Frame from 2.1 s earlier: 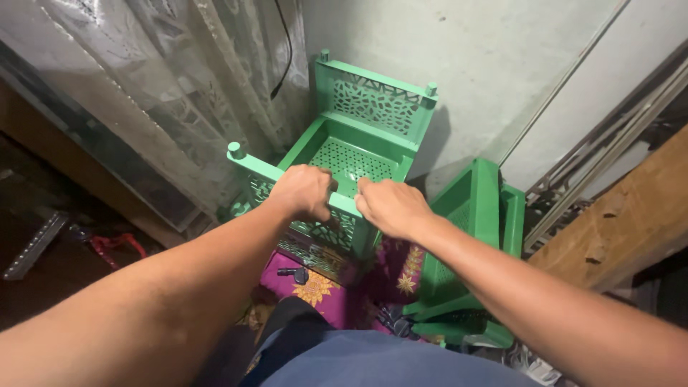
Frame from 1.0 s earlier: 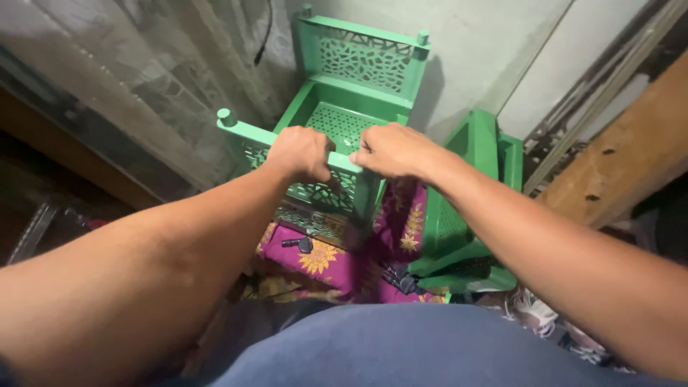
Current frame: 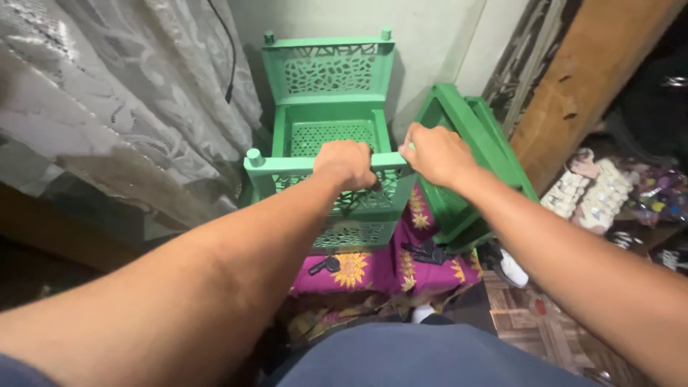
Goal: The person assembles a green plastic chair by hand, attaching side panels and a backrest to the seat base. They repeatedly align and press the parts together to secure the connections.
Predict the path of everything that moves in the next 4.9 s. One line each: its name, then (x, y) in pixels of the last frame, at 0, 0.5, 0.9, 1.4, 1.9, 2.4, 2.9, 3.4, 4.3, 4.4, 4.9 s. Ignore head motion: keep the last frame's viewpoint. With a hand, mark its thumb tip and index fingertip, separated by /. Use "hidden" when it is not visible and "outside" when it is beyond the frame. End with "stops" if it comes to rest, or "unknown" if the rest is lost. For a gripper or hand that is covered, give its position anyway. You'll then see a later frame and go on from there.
small light green plastic screw cap: (411, 147) (412, 148) (413, 149) hidden hidden hidden hidden hidden hidden hidden (396, 132)
left hand: (382, 188)/(364, 163) (380, 190)/(373, 160) (376, 190)/(374, 162) (371, 182)/(373, 165) (368, 185)/(363, 164) (359, 174)/(358, 162) stops
right hand: (401, 138)/(415, 138) (404, 144)/(418, 146) (404, 142)/(422, 142) (401, 153)/(414, 146) (403, 142)/(415, 141) (399, 140)/(407, 132) (405, 134)/(405, 125) (406, 143)/(408, 132) (395, 142)/(416, 139) (394, 144)/(416, 139) (397, 142)/(405, 137)

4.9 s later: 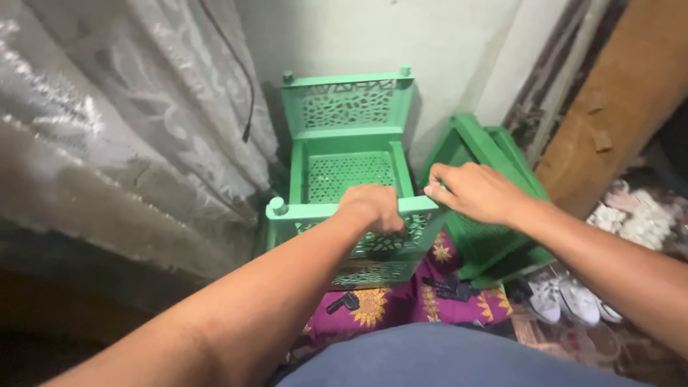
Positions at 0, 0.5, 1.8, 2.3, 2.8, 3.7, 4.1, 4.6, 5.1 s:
left hand: (398, 230)/(386, 216) (393, 223)/(384, 211) (396, 223)/(382, 209) (390, 224)/(379, 210) (393, 220)/(382, 207) (397, 222)/(382, 206) (395, 220)/(382, 207) (392, 215)/(383, 204) (395, 221)/(384, 206)
right hand: (435, 197)/(443, 192) (432, 186)/(440, 182) (428, 187)/(442, 187) (424, 187)/(440, 186) (434, 183)/(442, 179) (429, 175)/(440, 177) (426, 179)/(442, 185) (434, 191)/(447, 181) (425, 186)/(437, 181)

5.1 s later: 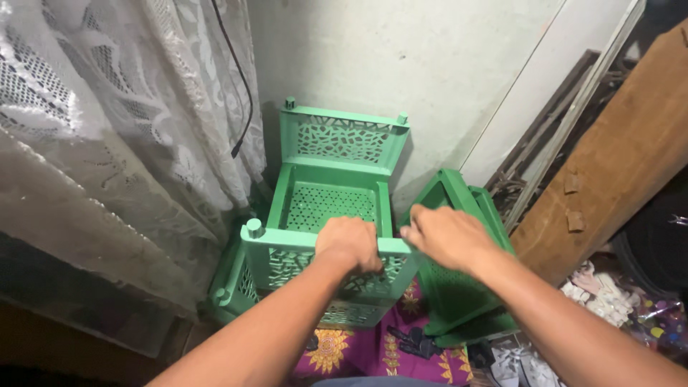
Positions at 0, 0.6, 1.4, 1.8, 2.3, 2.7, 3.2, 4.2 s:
small light green plastic screw cap: (414, 230) hidden hidden (425, 242) hidden hidden hidden hidden
left hand: (374, 268)/(363, 251) (375, 272)/(361, 252) (380, 275)/(366, 254) (397, 273)/(381, 251) (341, 266)/(318, 242) (361, 302)/(340, 234) (363, 301)/(338, 237) (372, 295)/(342, 238)
right hand: (406, 234)/(418, 230) (408, 238)/(419, 234) (411, 239)/(427, 240) (412, 248)/(425, 240) (413, 245)/(423, 234) (412, 259)/(417, 243) (414, 245)/(417, 235) (399, 250)/(405, 240)

